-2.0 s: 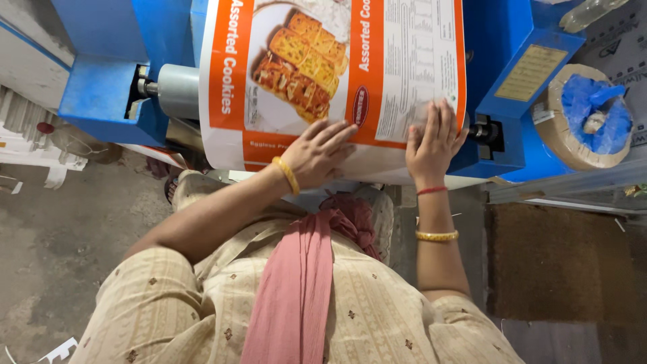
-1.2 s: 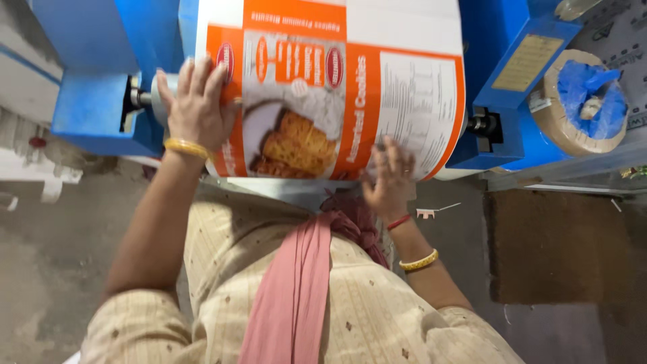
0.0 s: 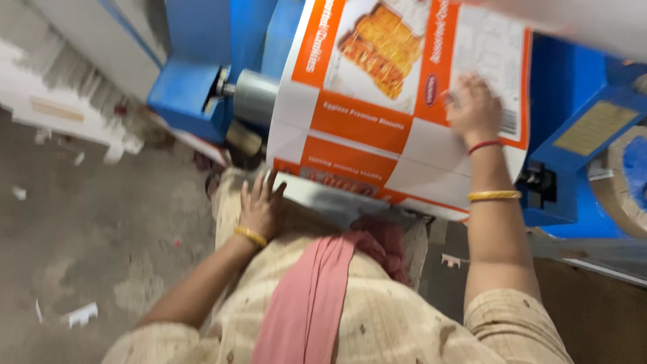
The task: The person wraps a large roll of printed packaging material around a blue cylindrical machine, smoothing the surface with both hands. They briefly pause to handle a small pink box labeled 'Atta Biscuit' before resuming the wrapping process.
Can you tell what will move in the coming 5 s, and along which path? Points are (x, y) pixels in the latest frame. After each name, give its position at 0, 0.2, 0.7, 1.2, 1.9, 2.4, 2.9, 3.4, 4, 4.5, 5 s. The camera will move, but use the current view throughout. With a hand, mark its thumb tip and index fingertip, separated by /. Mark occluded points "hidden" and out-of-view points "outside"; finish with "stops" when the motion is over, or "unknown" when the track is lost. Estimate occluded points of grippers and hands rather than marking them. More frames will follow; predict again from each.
roll of orange and white printed cookie packaging: (399, 116) (387, 102) (385, 120) (375, 129) (367, 118) (380, 116) (380, 113) (362, 114) (363, 118) (367, 133) (367, 111)
left hand: (284, 209)/(282, 183) (294, 224)/(299, 203) (377, 166)/(384, 133) (288, 99)/(274, 69) (279, 179)/(261, 144) (267, 199)/(261, 170) (362, 177)/(374, 145) (300, 103)/(282, 65) (270, 141)/(247, 107) (187, 102)/(224, 72) (313, 171)/(317, 141)
right hand: (447, 94)/(462, 77) (440, 106)/(452, 88) (420, 167)/(446, 145) (375, 183)/(387, 158) (419, 103)/(428, 80) (460, 96)/(470, 75) (412, 82)/(425, 53) (385, 142)/(408, 110) (348, 170)/(357, 138) (248, 239)/(237, 191) (402, 101)/(416, 77)

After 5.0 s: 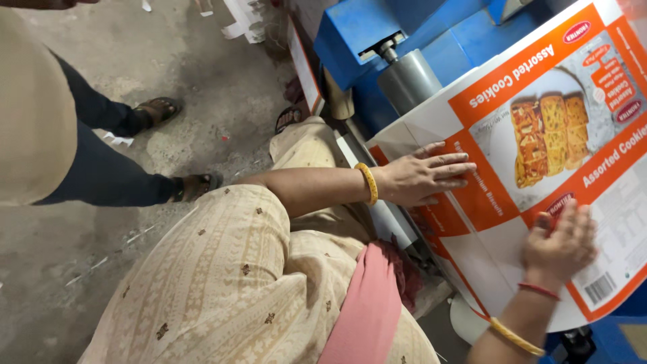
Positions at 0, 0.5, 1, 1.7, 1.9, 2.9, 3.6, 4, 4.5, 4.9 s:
roll of orange and white printed cookie packaging: (516, 197) (525, 212) (523, 207) (496, 189) (495, 188) (492, 189) (492, 189) (478, 185) (481, 195) (490, 199)
pink Atta Biscuit box: (228, 91) (228, 91) (228, 91) (228, 91) (228, 91) (228, 91) (228, 91) (228, 91) (230, 89) (258, 85)
left hand: (433, 200)/(462, 184) (435, 219)/(467, 209) (500, 180)/(520, 143) (395, 170)/(411, 134) (373, 175)/(392, 144) (491, 179)/(517, 148) (415, 178)/(442, 144) (364, 188)/(383, 153) (278, 110)/(264, 109) (294, 99)/(295, 100)
right hand: (545, 214)/(569, 206) (576, 257)/(607, 254) (510, 267)/(547, 269) (538, 243)/(571, 238) (549, 239)/(579, 235) (492, 246)/(538, 241) (526, 234)/(563, 232) (517, 245)/(561, 244) (515, 245)/(559, 248) (502, 244)/(546, 246)

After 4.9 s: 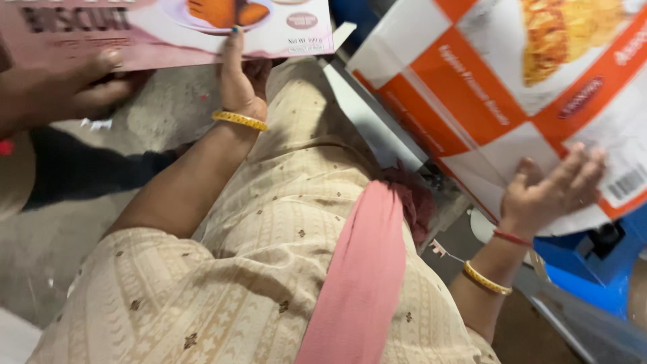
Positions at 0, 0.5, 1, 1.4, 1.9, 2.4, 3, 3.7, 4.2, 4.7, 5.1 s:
roll of orange and white printed cookie packaging: (511, 101) (509, 153) stops
pink Atta Biscuit box: (172, 28) (475, 85) (581, 183) (551, 162) (450, 81) (565, 71) (565, 42) (614, 40) (618, 40) (614, 38) (610, 40)
left hand: (233, 34)/(239, 32) (441, 114)/(442, 126) (464, 110)/(467, 76) (416, 22)/(433, 13) outside unknown
right hand: (527, 155)/(583, 146) (559, 206)/(574, 178) (587, 278)/(588, 247) (560, 252)/(551, 219) (547, 133)/(549, 107) outside/(645, 100) outside outside outside outside outside

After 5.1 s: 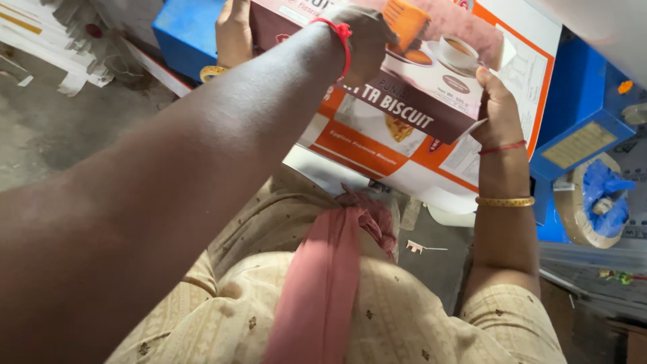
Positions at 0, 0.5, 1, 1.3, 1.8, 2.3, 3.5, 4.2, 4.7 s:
roll of orange and white printed cookie packaging: (420, 147) (420, 147) (420, 147) (420, 147) (408, 80) (429, 79) (411, 87) (422, 81) (421, 101)
pink Atta Biscuit box: (389, 56) (367, 48) (353, 51) (269, 32) hidden hidden hidden hidden hidden
left hand: (352, 69)/(353, 69) (318, 65)/(321, 64) (296, 57)/(304, 58) (202, 20)/(210, 13) (319, 107)/(318, 96) (366, 37)/(355, 11) (310, 159)/(310, 125) (417, 137)/(436, 101) unknown
right hand: (485, 70)/(466, 64) (483, 60)/(464, 57) (472, 63)/(446, 59) (436, 70)/(435, 53) (422, 92)/(443, 68) (391, 160)/(424, 137) (491, 120)/(512, 100) (434, 176)/(469, 161) (407, 177)/(428, 158)

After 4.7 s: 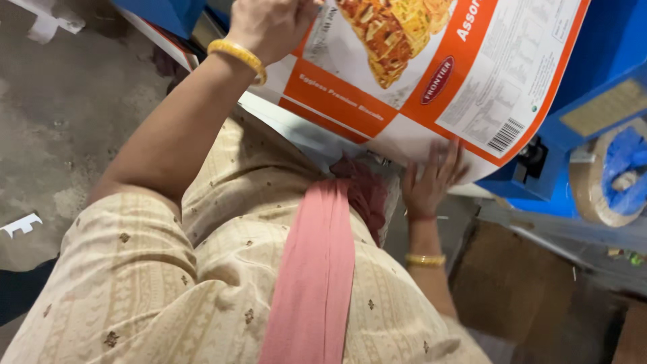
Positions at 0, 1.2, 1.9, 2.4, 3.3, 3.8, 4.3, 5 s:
roll of orange and white printed cookie packaging: (430, 76) (397, 63) (397, 64) (403, 85) (381, 86) (384, 81) (396, 78) (397, 73)
right hand: (412, 160)/(436, 141) (469, 58)/(496, 38) (408, 146)/(449, 132) (373, 159)/(395, 134) (497, 68)/(520, 54) (478, 125)/(510, 109) (434, 173)/(470, 165) (311, 71)/(333, 18)

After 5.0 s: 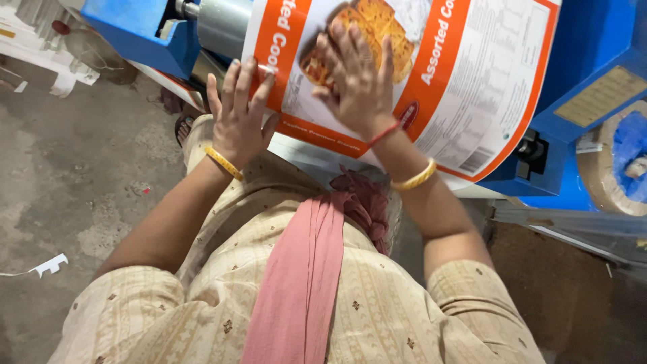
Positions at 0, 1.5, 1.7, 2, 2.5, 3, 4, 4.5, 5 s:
roll of orange and white printed cookie packaging: (394, 81) (397, 85) (400, 89) (394, 96) (388, 92) (378, 91) (390, 77) (369, 74) (309, 114)
left hand: (277, 116)/(269, 73) (329, 17)/(311, 13) (296, 39)/(283, 4) (290, 91)/(274, 49) (266, 145)/(260, 109) (267, 144)/(264, 119) (391, 87)/(396, 24) (277, 34)/(242, 10) (243, 114)/(205, 68)
right hand: (315, 87)/(331, 38) (436, 161)/(469, 143) (416, 175)/(449, 161) (387, 150)/(410, 121) (308, 106)/(308, 67) (496, 62)/(518, 46) (457, 164)/(501, 156) (457, 168)/(493, 156) (311, 101)/(332, 55)

